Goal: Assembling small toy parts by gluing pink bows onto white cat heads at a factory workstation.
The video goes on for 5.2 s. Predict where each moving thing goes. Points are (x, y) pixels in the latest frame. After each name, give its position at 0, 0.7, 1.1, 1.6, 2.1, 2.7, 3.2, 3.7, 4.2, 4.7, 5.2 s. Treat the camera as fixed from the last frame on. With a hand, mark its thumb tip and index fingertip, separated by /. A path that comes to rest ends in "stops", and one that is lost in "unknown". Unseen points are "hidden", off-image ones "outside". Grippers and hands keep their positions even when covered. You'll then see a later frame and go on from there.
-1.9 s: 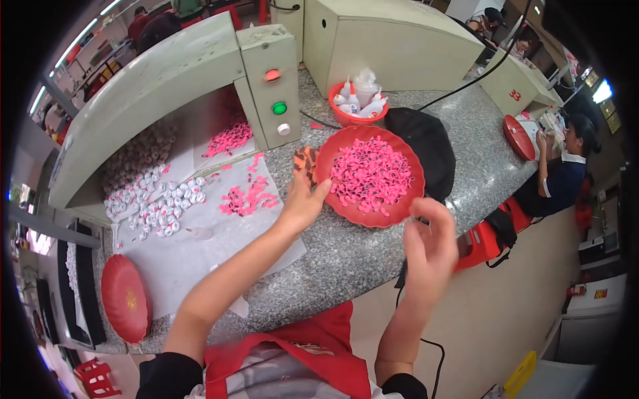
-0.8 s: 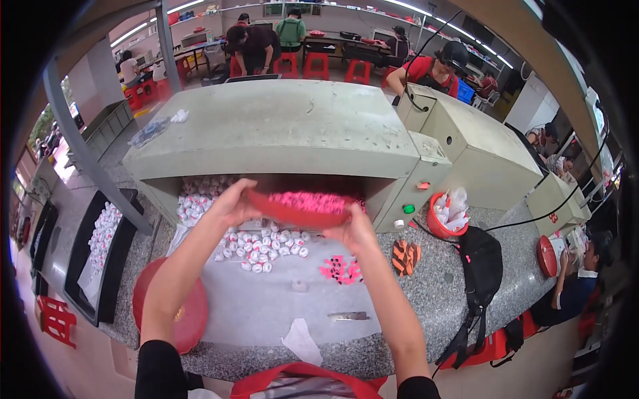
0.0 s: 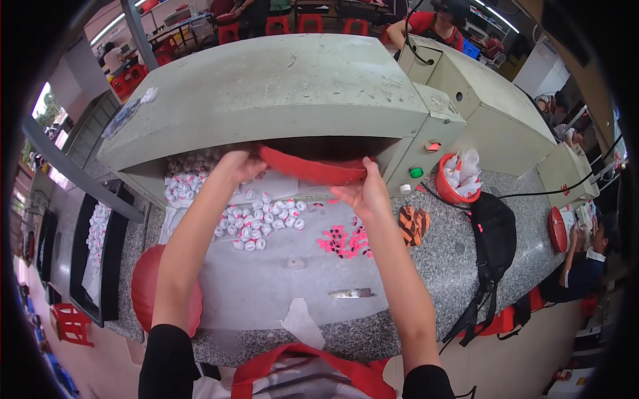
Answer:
red scalloped plate: (313, 167) (449, 268) (448, 251) (448, 251) (448, 251) (448, 251) (452, 244) (473, 251) (463, 252) stops
batch of pink bows: (324, 164) (338, 162) stops
black waist bag: (493, 235) (493, 235) (493, 235) (493, 235) (493, 235) (493, 235) (494, 233) (508, 236) (481, 235) (486, 243) (486, 243)
white tissue: (302, 322) (302, 322) (302, 322) (302, 322) (302, 322) (302, 322) (302, 322) (302, 322) (302, 322) (302, 322) (311, 336)
left hand: (250, 129)/(261, 136) (292, 124)/(293, 114) (322, 143)/(317, 135) (299, 205)/(296, 180) (253, 236)/(257, 217) (233, 305)/(225, 286) (422, 266)/(405, 254) (451, 272)/(443, 263) (449, 299)/(448, 275) (243, 332)/(244, 318) (314, 323)/(314, 310)
right hand: (367, 155)/(350, 161) (471, 307)/(472, 296) (399, 292)/(407, 276) (352, 258)/(363, 234) (392, 264)/(397, 241) (481, 230)/(498, 221) (518, 236)/(521, 237) (539, 239)/(539, 238) (490, 237)/(499, 232) (415, 190)/(417, 184) (415, 191)/(416, 188)

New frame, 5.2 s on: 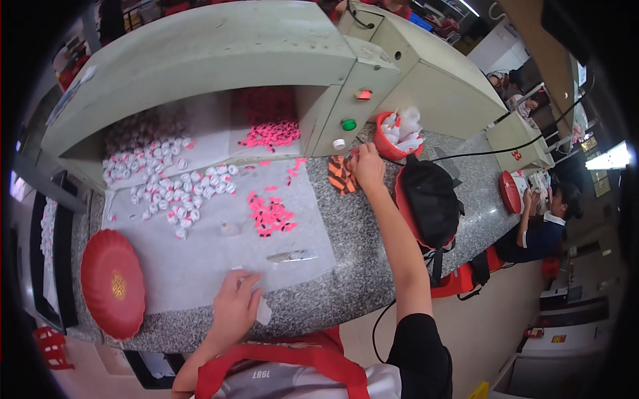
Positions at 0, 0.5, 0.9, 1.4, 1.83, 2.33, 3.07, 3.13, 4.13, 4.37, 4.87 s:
orange and black striped cloth: (341, 175) (341, 175) (341, 175) (341, 175) (353, 181) (374, 231) (359, 214) stops
white tissue: (260, 307) (265, 314) (241, 282) (255, 298) (253, 287) stops
red basket of glue bottles: (399, 136) (399, 136) (399, 136) (399, 136) (399, 136) (399, 136) (404, 138) (405, 138) (393, 146) (397, 142) (391, 148)
left hand: (261, 294)/(259, 278) (265, 279)/(270, 270) (289, 255)/(287, 240) (249, 302)/(244, 288) (214, 270)/(211, 257) (213, 240)/(211, 219) (192, 243)/(190, 228) (191, 243)/(189, 229) (181, 250)/(179, 235) stops
right hand: (356, 154)/(358, 152) (410, 143)/(409, 139) (409, 143)/(408, 142) (413, 150)/(414, 142) (360, 182)/(355, 176) (374, 208)/(372, 206) (404, 167)/(408, 155) (405, 165)/(407, 154) (397, 182)/(395, 168) (403, 173)/(395, 157) (397, 154)/(399, 154)

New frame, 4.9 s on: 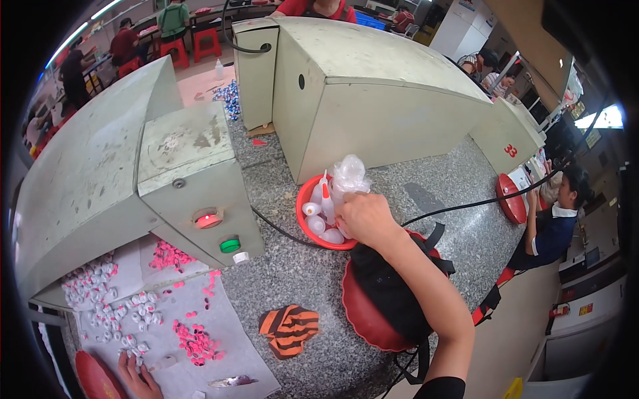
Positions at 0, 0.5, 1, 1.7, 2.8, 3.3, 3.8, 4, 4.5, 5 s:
white toy cat head: hidden hidden hidden hidden hidden hidden (140, 361) (147, 371) (155, 385) outside
small red triangular scrap: (259, 143) (259, 143) (259, 143) (259, 143) (254, 114) (295, 132) (323, 278) (301, 282) (285, 288) (269, 294)
left hand: (139, 370)/(132, 357) (140, 367)/(133, 355) (145, 370)/(137, 357) (131, 358)/(124, 349) (137, 359)/(129, 346) (141, 355)/(132, 345) (146, 368)/(133, 355) (150, 378)/(140, 362) (147, 391)/(148, 368) outside
right hand: (342, 218)/(345, 216) (350, 225)/(350, 219) (262, 150)/(264, 150) (351, 247)/(352, 243) (258, 119)/(260, 114) (303, 140)/(305, 124) (331, 273)/(321, 253) (307, 276)/(304, 259) (295, 274)/(293, 269) (233, 384)/(226, 375)

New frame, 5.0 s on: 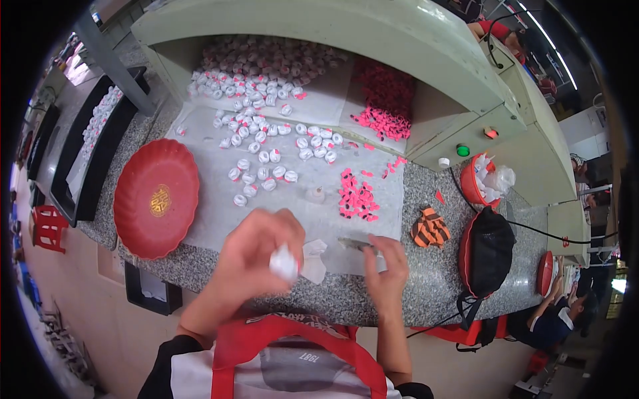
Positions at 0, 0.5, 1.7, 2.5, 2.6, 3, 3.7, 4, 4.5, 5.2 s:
translucent glue bottle: (316, 196) (316, 196) (359, 234) (365, 286) (364, 286) (360, 287) (367, 288) (365, 289) (368, 289) (372, 290)
white toy cat head: (284, 262) hidden (301, 209) (323, 223) stops
left hand: (280, 284)/(282, 257) outside (300, 221)/(296, 195) (324, 237)/(318, 208) (323, 238)/(317, 208) (321, 235)/(317, 209) (316, 238)/(314, 209) stops
right hand: (371, 248)/(375, 236) (386, 237)/(396, 224) (341, 241)/(355, 225) (346, 278)/(368, 263) (345, 278)/(365, 262) (342, 279)/(360, 264) (349, 277)/(366, 263) stops

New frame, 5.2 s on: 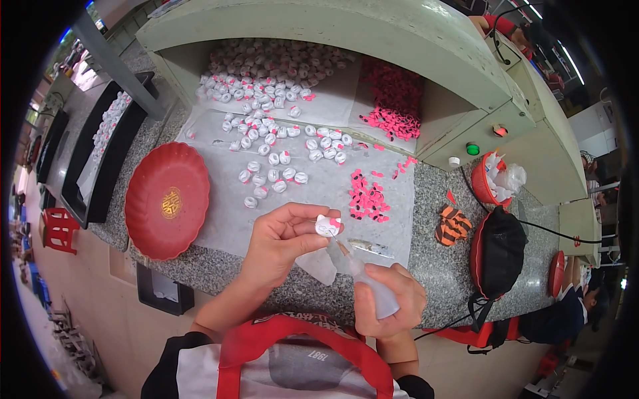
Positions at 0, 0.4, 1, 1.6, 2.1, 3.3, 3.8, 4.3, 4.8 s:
translucent glue bottle: (376, 289) (380, 289) (371, 287) (366, 282) (406, 230) (390, 254) (387, 249) (388, 253) (385, 254)
white toy cat head: (327, 225) (327, 225) (325, 226) (323, 221) (331, 240) (350, 242) (347, 231) (352, 237) (346, 247)
pink bow: hidden hidden hidden hidden (383, 220) (357, 244) (354, 233) (359, 236) hidden
left hand: (322, 241)/(323, 210) (321, 240)/(322, 209) (325, 240)/(323, 212) (319, 233)/(322, 208) (330, 251)/(332, 234) (343, 252)/(352, 229) (343, 242)/(349, 223) (344, 240)/(346, 220) (338, 256)/(339, 236)
right hand: (356, 279)/(372, 265) (361, 279)/(377, 266) (355, 279)/(370, 265) (357, 271)/(369, 254) (392, 226)/(397, 221) (360, 251)/(367, 243) (354, 244)/(359, 231) (356, 246)/(366, 228) (350, 248)/(356, 242)

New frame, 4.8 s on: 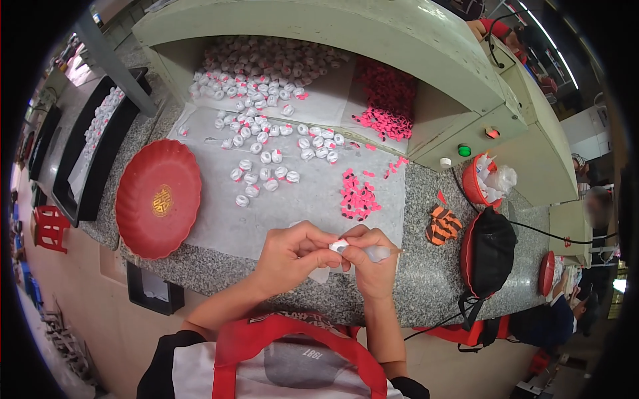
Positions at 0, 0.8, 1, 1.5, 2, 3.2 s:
orange and black striped cloth: (443, 226) (443, 226) (443, 226) (463, 243) (458, 216) (440, 261)
translucent glue bottle: (377, 253) (374, 250) (417, 272) (435, 275) (437, 289) (324, 346)
white toy cat head: (338, 246) (178, 186) (147, 190) stops
metal blade: (360, 247) (360, 247) (360, 247) (360, 247) (360, 247) (336, 321)
left hand: (331, 255)/(332, 234) (192, 197)/(187, 180) (316, 185)/(325, 171) (448, 235)/(446, 238) (450, 220)/(449, 216) (329, 322)/(336, 325)
right hand: (343, 247)/(349, 241) (361, 246)/(369, 237) (420, 260)/(430, 248) (442, 261)/(446, 250) (442, 275)/(445, 262) (352, 325)/(345, 319)

